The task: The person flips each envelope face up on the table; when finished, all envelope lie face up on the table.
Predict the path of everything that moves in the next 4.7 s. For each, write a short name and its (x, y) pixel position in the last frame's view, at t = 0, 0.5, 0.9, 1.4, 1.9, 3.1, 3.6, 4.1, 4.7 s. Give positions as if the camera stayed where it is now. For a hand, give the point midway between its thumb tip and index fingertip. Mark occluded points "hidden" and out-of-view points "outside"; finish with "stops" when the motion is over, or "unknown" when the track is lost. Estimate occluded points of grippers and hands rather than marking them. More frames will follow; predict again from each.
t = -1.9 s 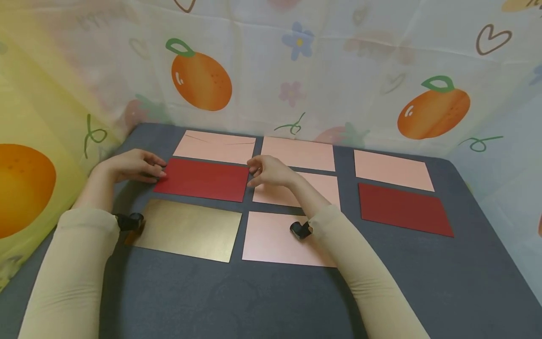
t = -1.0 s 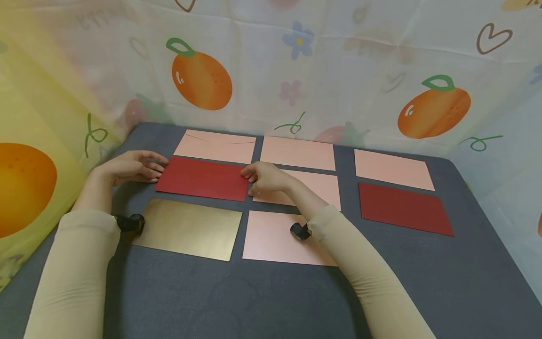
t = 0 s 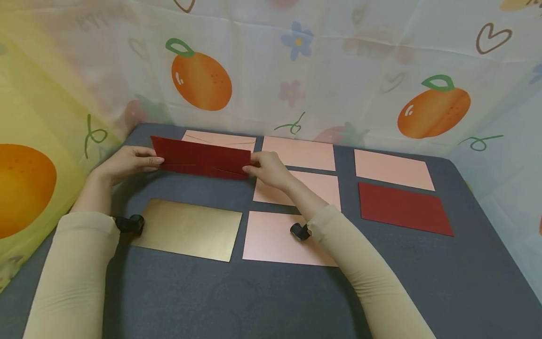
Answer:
red envelope: (203, 158) (209, 165) (209, 181) (218, 204) (218, 157) (202, 184) stops
left hand: (158, 163) (164, 166) (187, 164) (214, 160) (180, 138) (159, 180) stops
right hand: (238, 170) (245, 156) (241, 150) (230, 154) (242, 153) (239, 175) stops

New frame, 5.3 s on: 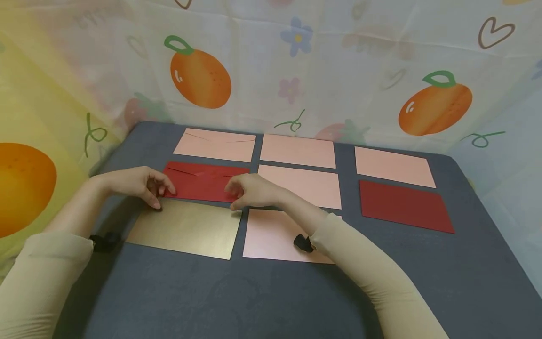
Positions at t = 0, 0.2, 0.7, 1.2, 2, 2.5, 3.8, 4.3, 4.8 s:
gold envelope: (186, 227) (186, 227) (188, 230) (188, 219) (198, 207) (203, 205) (189, 190) (190, 194) (197, 194)
left hand: (163, 201) (162, 204) (158, 205) (154, 193) (177, 189) (173, 188) (139, 178) (145, 178) (158, 166)
right hand: (224, 199) (225, 209) (230, 219) (228, 207) (226, 182) (231, 180) (216, 204) (224, 195) (226, 198)

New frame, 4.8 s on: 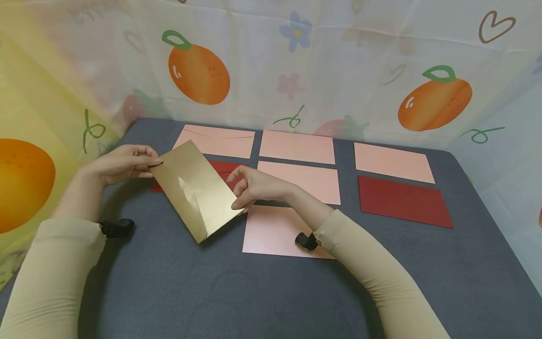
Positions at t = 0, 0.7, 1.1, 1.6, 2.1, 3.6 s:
gold envelope: (196, 190) (204, 210) (208, 193) (201, 201) (183, 219) (181, 226)
left hand: (157, 162) (203, 156) (197, 169) (199, 182) (191, 199) (211, 175)
right hand: (226, 194) (226, 163) (245, 169) (232, 181) (226, 204) (241, 185)

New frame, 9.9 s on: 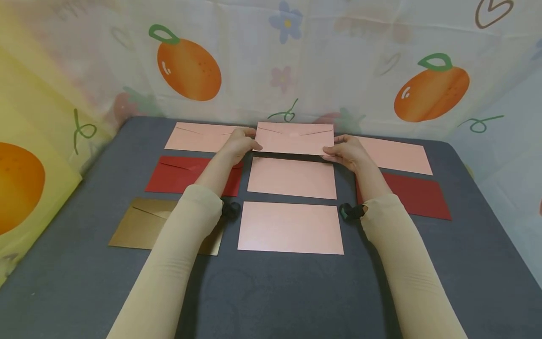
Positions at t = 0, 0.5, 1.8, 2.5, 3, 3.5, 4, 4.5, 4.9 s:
pink envelope: (292, 178) (292, 178) (292, 178) (292, 178) (292, 178) (293, 177) (293, 172) (293, 167) (293, 158)
left hand: (254, 138) (256, 140) (244, 151) (244, 165) (247, 168) (247, 169) (246, 166) (246, 159) (244, 151)
right hand: (321, 146) (325, 149) (327, 158) (327, 172) (327, 175) (328, 172) (330, 167) (331, 164) (332, 160)

